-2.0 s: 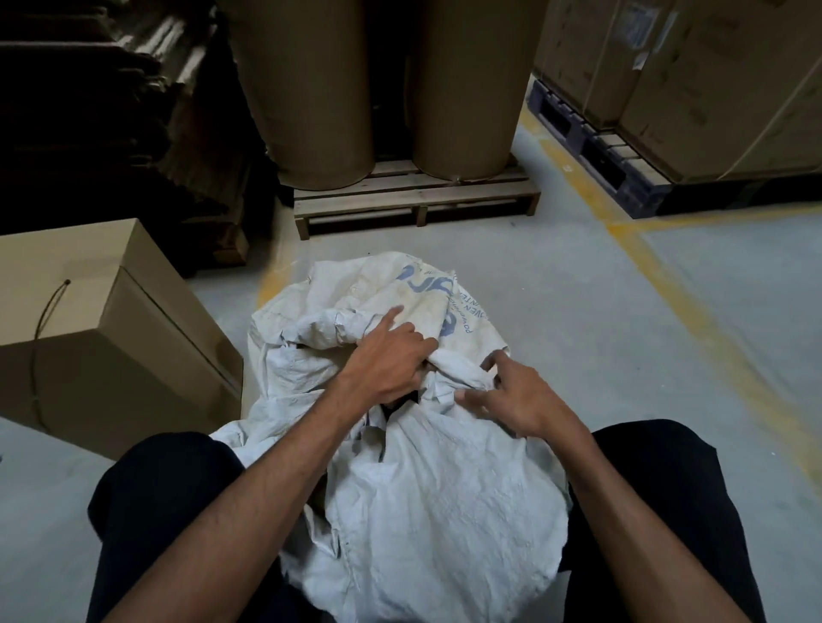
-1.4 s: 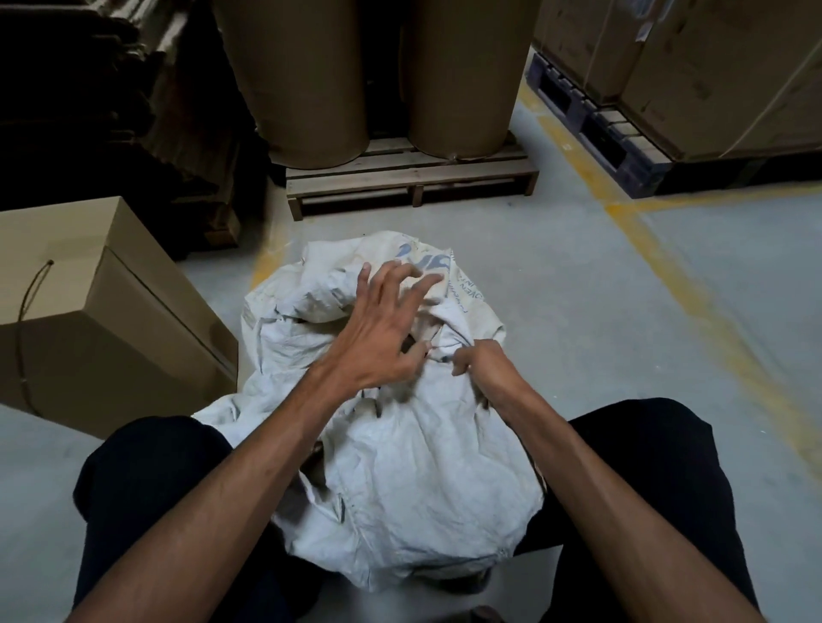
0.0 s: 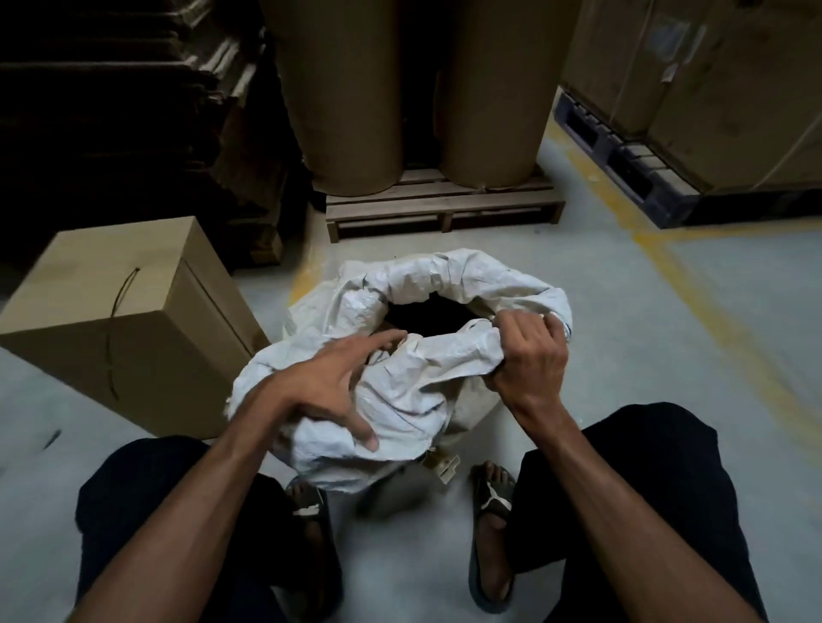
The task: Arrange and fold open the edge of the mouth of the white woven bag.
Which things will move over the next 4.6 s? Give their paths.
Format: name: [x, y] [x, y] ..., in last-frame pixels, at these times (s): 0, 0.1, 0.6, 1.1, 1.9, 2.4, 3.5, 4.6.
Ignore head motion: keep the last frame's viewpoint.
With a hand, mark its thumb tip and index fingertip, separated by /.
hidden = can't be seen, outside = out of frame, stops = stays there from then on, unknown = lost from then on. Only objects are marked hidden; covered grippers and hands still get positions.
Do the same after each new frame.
white woven bag: [405, 364] [402, 361] [396, 354] [422, 362] [403, 382] [409, 389] [402, 359] [388, 358]
left hand: [376, 445]/[405, 338] [381, 444]/[405, 352] [426, 355]/[409, 358] [399, 332]/[387, 296] [298, 317]/[316, 311] [312, 324]/[328, 313] [318, 368]/[348, 364] [339, 378]/[335, 375]
right hand: [487, 340]/[503, 329] [488, 337]/[504, 332] [463, 417]/[465, 320] [440, 374]/[453, 353] [366, 451]/[381, 350] [338, 435]/[381, 371] [416, 426]/[411, 378] [355, 458]/[359, 413]

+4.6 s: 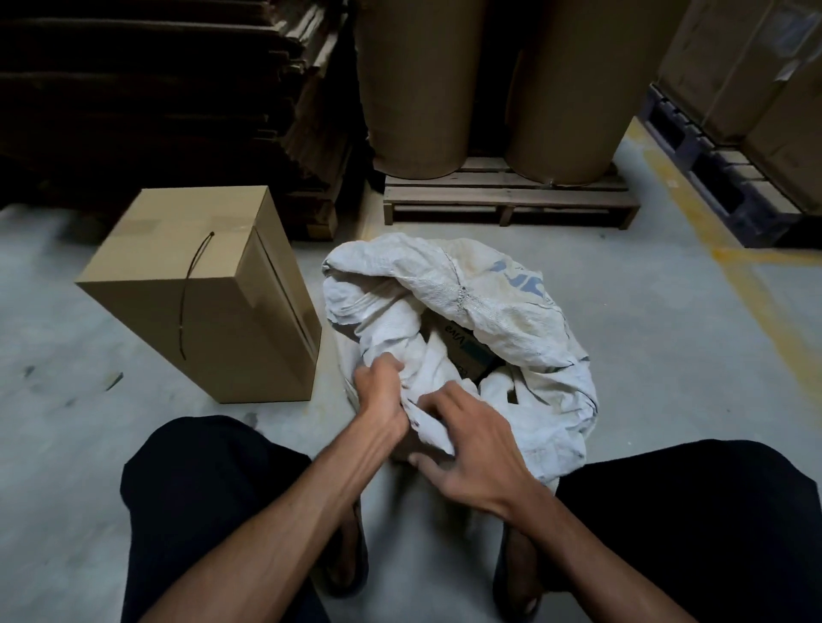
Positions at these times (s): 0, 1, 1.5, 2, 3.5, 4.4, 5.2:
white woven bag: [456, 357] [455, 347] [454, 349] [482, 384] [473, 359] [471, 366] [467, 358]
left hand: [401, 370]/[396, 365] [449, 424]/[475, 379] [454, 396]/[460, 380] [471, 375]/[478, 311] [467, 269]/[456, 276] [414, 313]/[415, 273] [446, 280]/[445, 252]
right hand: [415, 456]/[423, 410] [464, 422]/[464, 422] [538, 372]/[552, 358] [590, 364]/[565, 352] [514, 261]/[539, 249] [524, 261]/[515, 282] [496, 261]/[490, 270]

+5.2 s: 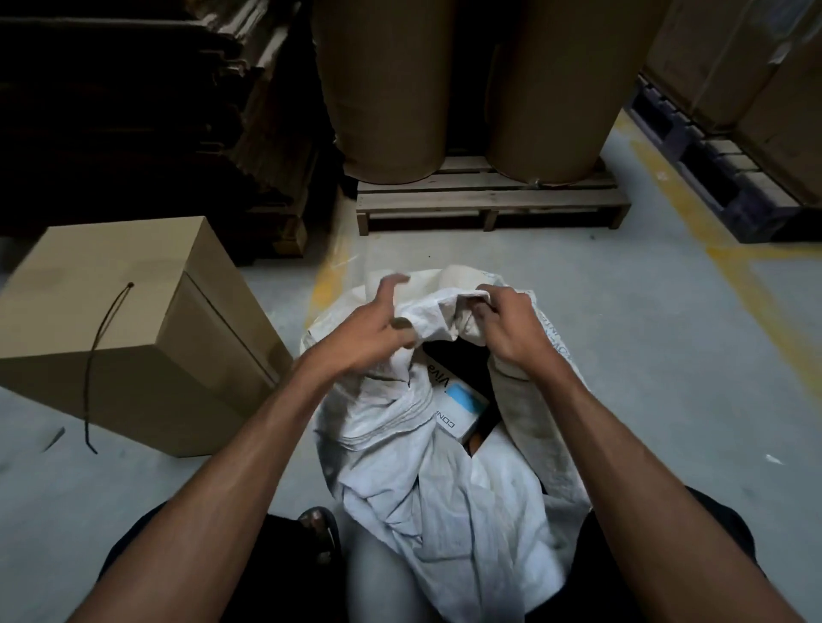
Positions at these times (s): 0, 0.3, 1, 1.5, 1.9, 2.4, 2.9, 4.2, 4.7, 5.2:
white woven bag: [450, 430] [451, 432] [444, 410] [460, 425] [458, 410] [454, 389] [452, 368] [450, 387] [438, 403] [434, 417]
left hand: [418, 337]/[416, 298] [431, 390]/[415, 294] [340, 299]/[347, 312] [448, 353]/[463, 285] [456, 275]/[460, 260] [437, 279]/[439, 272] [467, 304]/[489, 276] [383, 402]/[399, 383] [350, 363]/[386, 343] [361, 398]/[396, 346]
right hand: [479, 305]/[473, 315] [493, 302]/[496, 310] [471, 359]/[478, 280] [507, 305]/[498, 313] [495, 302]/[508, 295] [487, 315]/[505, 295] [500, 310]/[498, 313] [527, 317]/[532, 327] [455, 440]/[461, 390] [458, 423]/[451, 392]

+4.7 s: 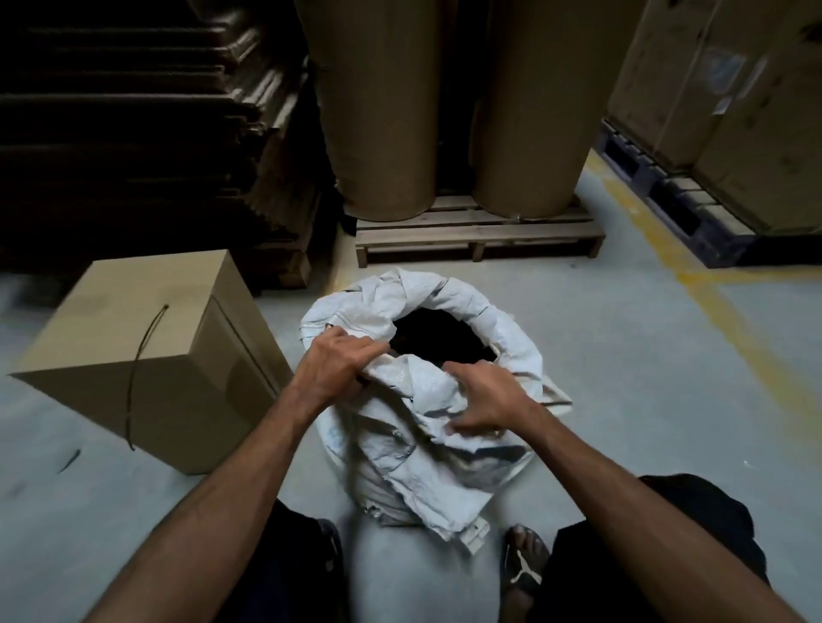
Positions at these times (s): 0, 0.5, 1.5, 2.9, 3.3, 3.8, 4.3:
left hand: [356, 366]/[386, 347] [365, 399]/[395, 354] [432, 376]/[430, 338] [423, 398]/[427, 414] [413, 456]/[430, 400] [419, 444]/[433, 431] [411, 412]/[399, 351]
right hand: [446, 431]/[450, 388] [447, 413]/[440, 386] [442, 403]/[444, 361] [449, 473]/[450, 405] [471, 448]/[468, 429] [442, 421]/[451, 403] [459, 436]/[496, 356]

